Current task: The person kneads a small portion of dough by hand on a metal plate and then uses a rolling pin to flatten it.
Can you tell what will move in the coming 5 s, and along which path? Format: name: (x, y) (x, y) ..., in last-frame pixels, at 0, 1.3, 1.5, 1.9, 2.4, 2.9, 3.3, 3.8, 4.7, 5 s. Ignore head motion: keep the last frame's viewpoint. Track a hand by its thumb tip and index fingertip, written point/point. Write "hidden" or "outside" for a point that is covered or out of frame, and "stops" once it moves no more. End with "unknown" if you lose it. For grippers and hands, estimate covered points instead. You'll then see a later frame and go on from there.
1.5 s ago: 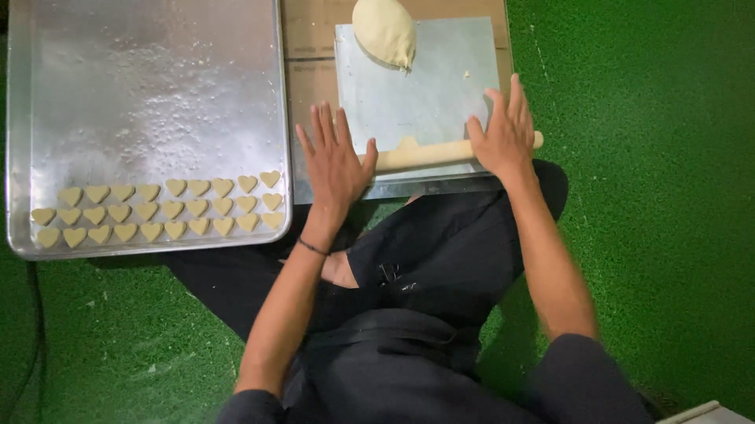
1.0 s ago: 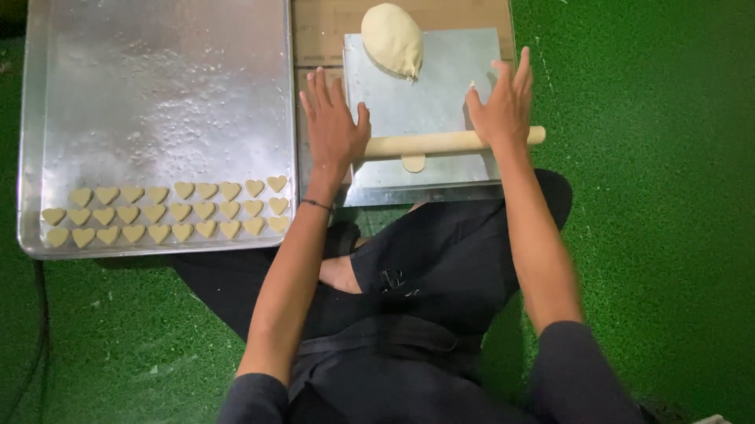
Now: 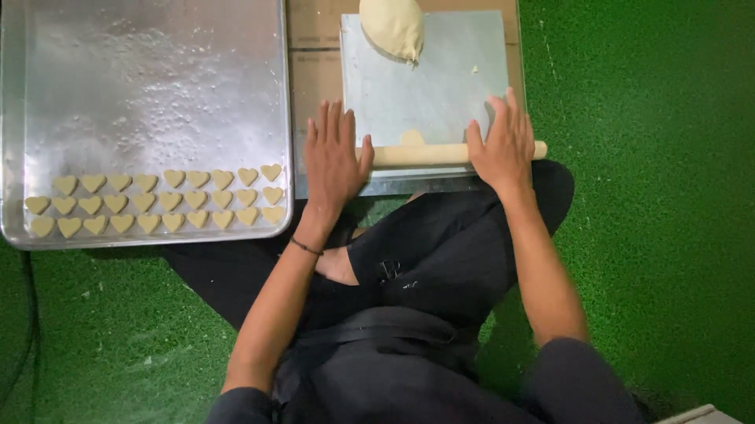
wooden rolling pin: (434, 154) (434, 133) (430, 153) (436, 172) (434, 175) (434, 173) (434, 175) (433, 173) (436, 177) (443, 171)
small flat piece of dough: (413, 144) (413, 144) (413, 144) (414, 139) (412, 143) (412, 144) (410, 145) (413, 149) (429, 144) (428, 141)
left hand: (369, 133)/(348, 107) (361, 94)/(340, 70) (375, 143)/(355, 114) (388, 190)/(372, 165) (389, 188)/(371, 164) (387, 189)/(371, 164) (387, 189)/(371, 164) (387, 187)/(371, 164) (390, 190)/(374, 167) (394, 184)/(377, 160)
right hand: (472, 122)/(494, 96) (459, 74)/(482, 54) (460, 119)/(474, 101) (419, 143)/(419, 116) (414, 142)/(418, 126) (416, 139)/(416, 132) (412, 149)/(415, 136) (417, 148)/(411, 146) (433, 145)/(439, 134) (479, 126)/(482, 123)

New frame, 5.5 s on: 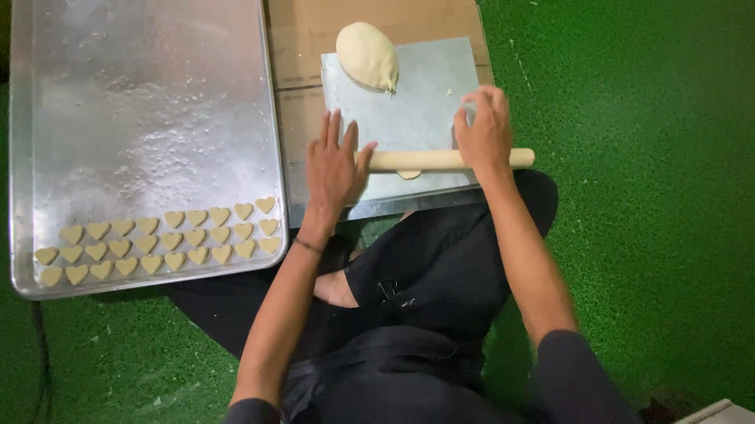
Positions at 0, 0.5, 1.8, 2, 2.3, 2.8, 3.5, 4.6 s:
wooden rolling pin: (427, 160) (424, 165) (421, 171) (420, 157) (417, 164) (417, 204) (408, 205) (407, 208)
metal heart-shaped cookie cutter: (388, 290) (388, 290) (388, 290) (388, 290) (388, 290) (388, 290) (381, 283) (403, 173)
left hand: (375, 144)/(355, 126) (369, 157)/(356, 128) (364, 166)/(345, 133) (361, 131)/(339, 107) (358, 155)/(344, 134) (373, 221)/(357, 198) stops
right hand: (461, 111)/(464, 105) (456, 122)/(460, 115) (451, 132)/(456, 120) (450, 103)/(458, 90) (444, 120)/(451, 107) (403, 207)/(402, 203) (388, 281)/(375, 272) (413, 177)/(420, 186)

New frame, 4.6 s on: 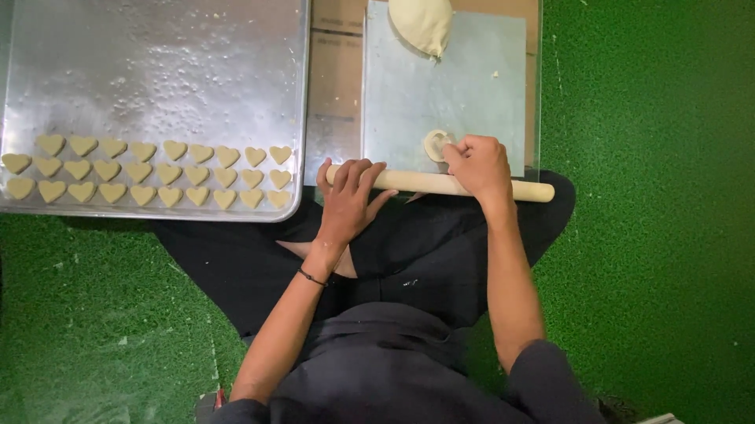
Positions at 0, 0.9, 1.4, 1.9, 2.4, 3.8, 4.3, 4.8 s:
wooden rolling pin: (440, 184) (441, 185) (459, 142) (456, 140) (459, 139) (455, 129) stops
left hand: (394, 188)/(384, 161) (395, 189)/(384, 162) (405, 146)/(394, 120) (410, 120)/(383, 120) (414, 124)/(385, 118) (408, 120)/(380, 115) stops
right hand: (451, 151)/(454, 163) (462, 134)/(462, 129) (518, 101)/(515, 110) (513, 102)/(507, 121) (515, 108)/(502, 117) (514, 89)/(508, 110) (516, 91)/(508, 109) (519, 92)/(511, 107)

